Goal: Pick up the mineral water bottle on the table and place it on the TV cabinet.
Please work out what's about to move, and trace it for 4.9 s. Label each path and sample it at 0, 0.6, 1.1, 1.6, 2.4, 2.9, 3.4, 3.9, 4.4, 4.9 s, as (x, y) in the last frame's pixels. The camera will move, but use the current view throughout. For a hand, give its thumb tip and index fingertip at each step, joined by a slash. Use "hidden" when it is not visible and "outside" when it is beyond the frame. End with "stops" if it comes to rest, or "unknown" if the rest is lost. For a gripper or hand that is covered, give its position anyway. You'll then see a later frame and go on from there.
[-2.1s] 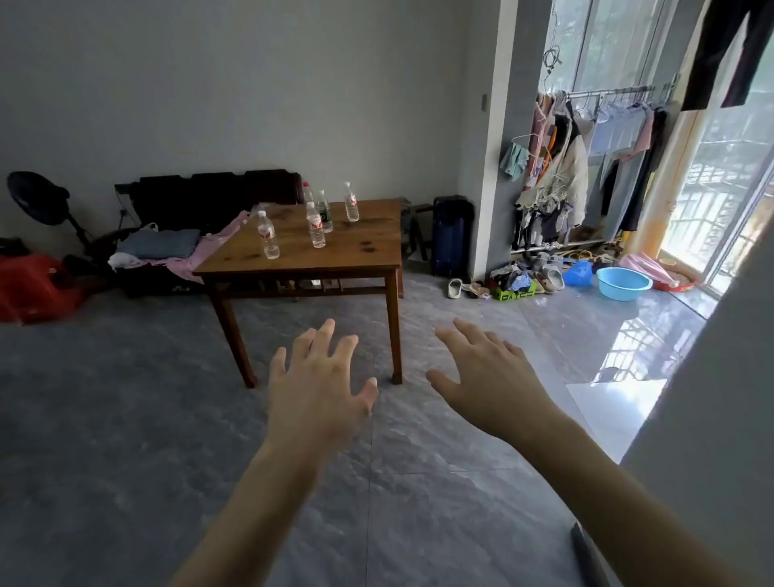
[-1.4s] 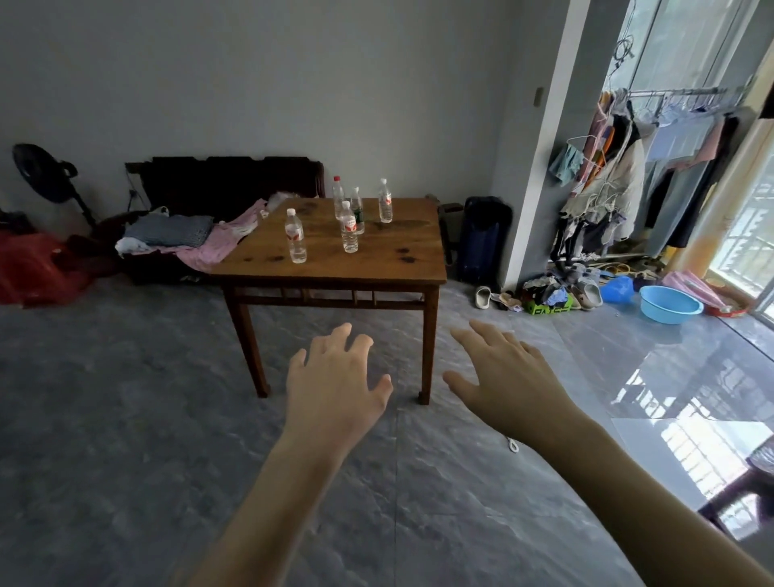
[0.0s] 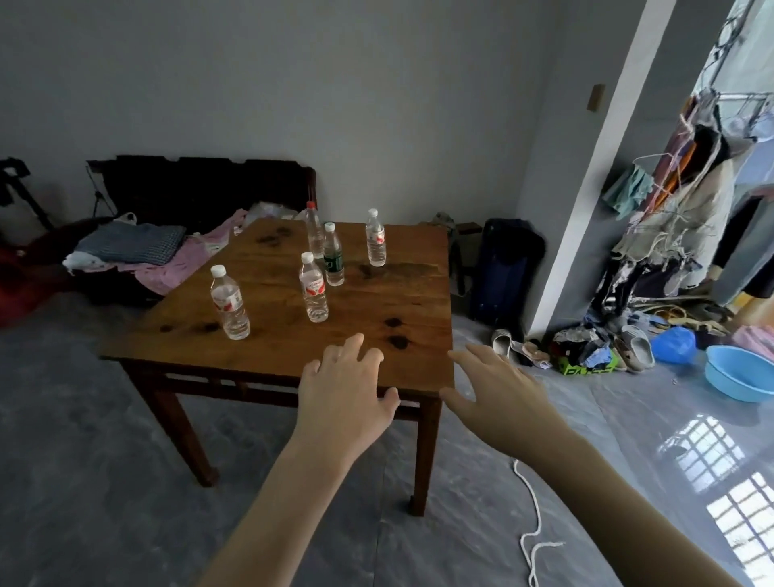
clear water bottle with white cap and red label: (376, 240) (376, 240) (376, 240) (376, 240) (376, 240) (376, 240) (376, 240) (373, 239) (381, 224) (397, 199)
left hand: (401, 382)/(383, 345) (448, 299)/(440, 279) (543, 246)/(533, 235) (529, 229)/(519, 223) (445, 218)/(433, 217) (414, 232)/(403, 235) (394, 248)/(377, 251) (387, 238)/(361, 238) (391, 225)/(372, 220) (409, 201)/(389, 195)
right hand: (439, 384)/(446, 346) (482, 290)/(490, 271) (562, 248)/(565, 243) (550, 212)/(549, 206) (449, 190)/(443, 186) (407, 207)/(394, 206) (397, 233)/(386, 235) (393, 238)/(383, 243) (393, 233)/(390, 238) (401, 221)/(398, 232)

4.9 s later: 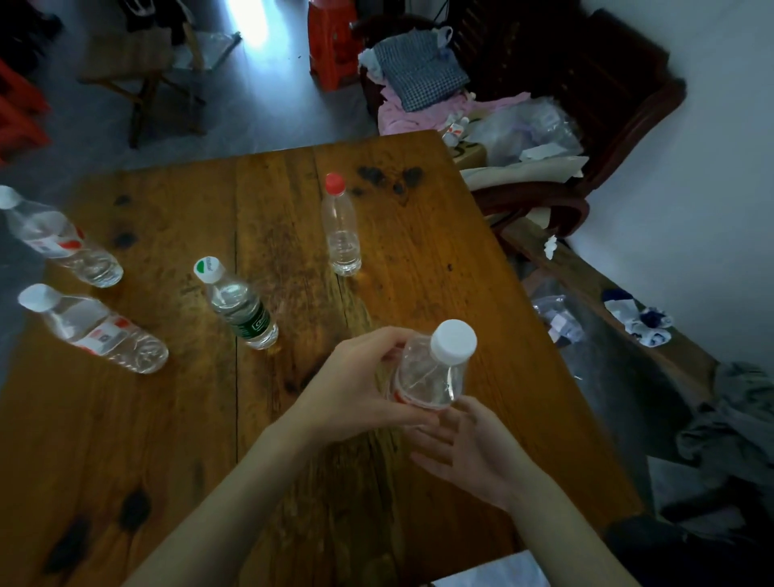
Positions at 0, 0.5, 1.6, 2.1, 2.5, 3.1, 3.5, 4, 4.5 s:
clear water bottle with white cap and red label: (428, 373) (549, 408) hidden hidden hidden hidden hidden hidden hidden
left hand: (436, 418)/(429, 338) (555, 461)/(566, 379) unknown
right hand: (451, 396)/(420, 404) (541, 430)/(497, 431) outside unknown

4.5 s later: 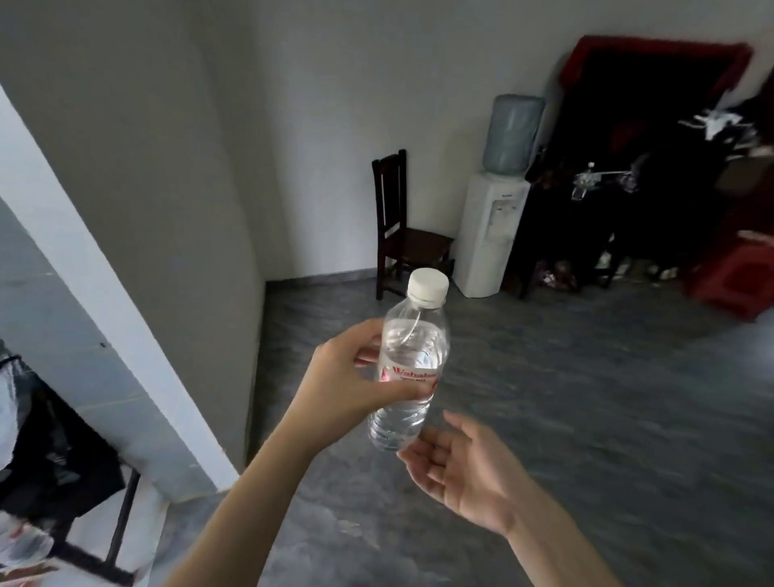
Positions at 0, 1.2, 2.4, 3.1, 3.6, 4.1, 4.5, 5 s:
clear water bottle with white cap and red label: (409, 363) (519, 180) (553, 134) (614, 122) (610, 128) (599, 127) (589, 135) (576, 154)
left hand: (429, 392)/(415, 336) (526, 194)/(524, 179) (559, 138)/(558, 137) (616, 128)/(615, 124) (614, 133)/(610, 129) (602, 132)/(596, 129) (591, 141)/(584, 137) (578, 160)/(569, 156)
right hand: (436, 415)/(402, 436) (531, 239)/(503, 246) (565, 177)/(542, 187) (619, 163)/(599, 171) (614, 161)/(598, 169) (604, 158)/(591, 164) (590, 166)/(582, 171) (576, 180)/(570, 182)

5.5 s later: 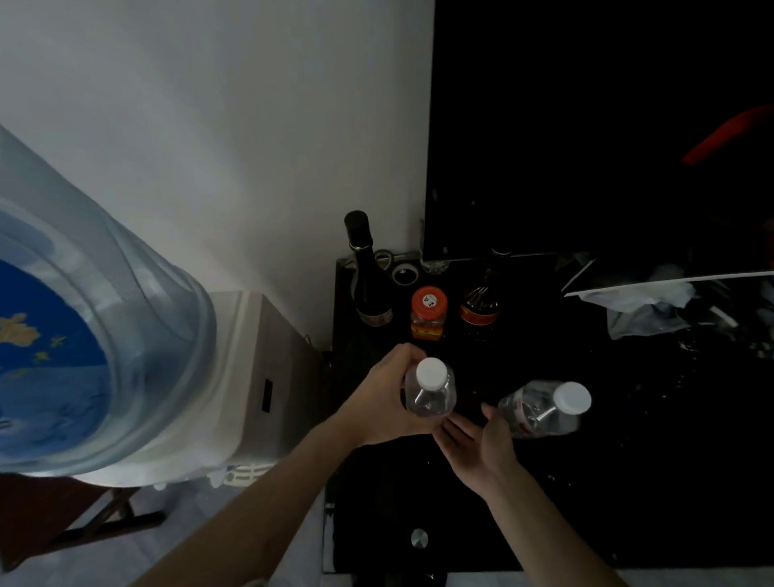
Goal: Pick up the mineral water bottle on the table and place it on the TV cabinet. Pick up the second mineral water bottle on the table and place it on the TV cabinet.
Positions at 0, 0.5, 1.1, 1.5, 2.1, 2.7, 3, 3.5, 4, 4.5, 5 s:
clear water bottle with white cap and red label: (429, 390) (437, 385) (432, 411) (432, 411) (432, 411) hidden hidden hidden hidden hidden hidden
left hand: (445, 417)/(428, 364) (450, 412)/(437, 364) (394, 417)/(385, 339) (271, 477)/(252, 373) outside unknown
right hand: (478, 404)/(456, 415) (484, 406)/(452, 416) (460, 406)/(447, 415) (333, 474)/(360, 400) outside unknown

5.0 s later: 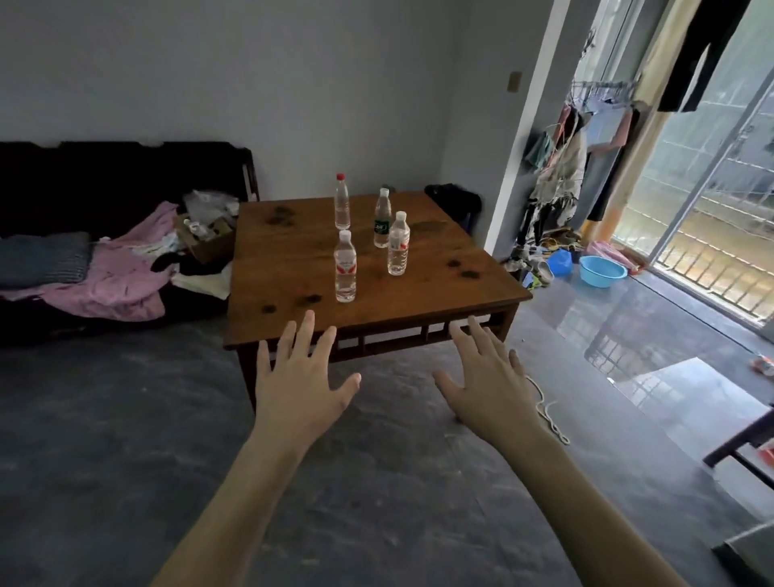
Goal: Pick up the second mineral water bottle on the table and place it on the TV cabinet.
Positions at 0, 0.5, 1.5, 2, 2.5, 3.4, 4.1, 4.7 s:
clear water bottle with white cap and red label: (345, 267) (345, 267) (345, 267) (347, 265) (342, 236) (375, 191) (403, 170) (455, 195)
left hand: (359, 368)/(330, 320) (327, 282)/(306, 253) (340, 258)/(326, 239) (351, 273)/(348, 253) (349, 239)/(343, 222) (379, 196)/(379, 174) (405, 174)/(411, 156) (448, 197)/(470, 187)
right hand: (436, 365)/(454, 318) (372, 274)/(386, 246) (359, 248)/(365, 232) (361, 256)/(367, 242) (367, 257)/(368, 262) (388, 222)/(376, 236) (423, 215)/(406, 227) (469, 247)/(452, 259)

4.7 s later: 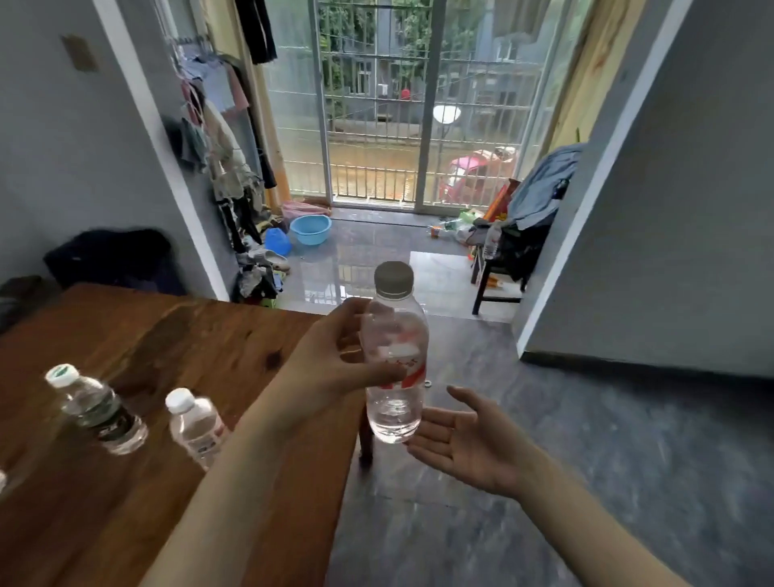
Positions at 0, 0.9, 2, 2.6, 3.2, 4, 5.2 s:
clear water bottle with white cap and red label: (394, 356) outside hidden hidden hidden hidden hidden
left hand: (404, 377)/(392, 317) outside unknown
right hand: (438, 395)/(404, 420) outside unknown

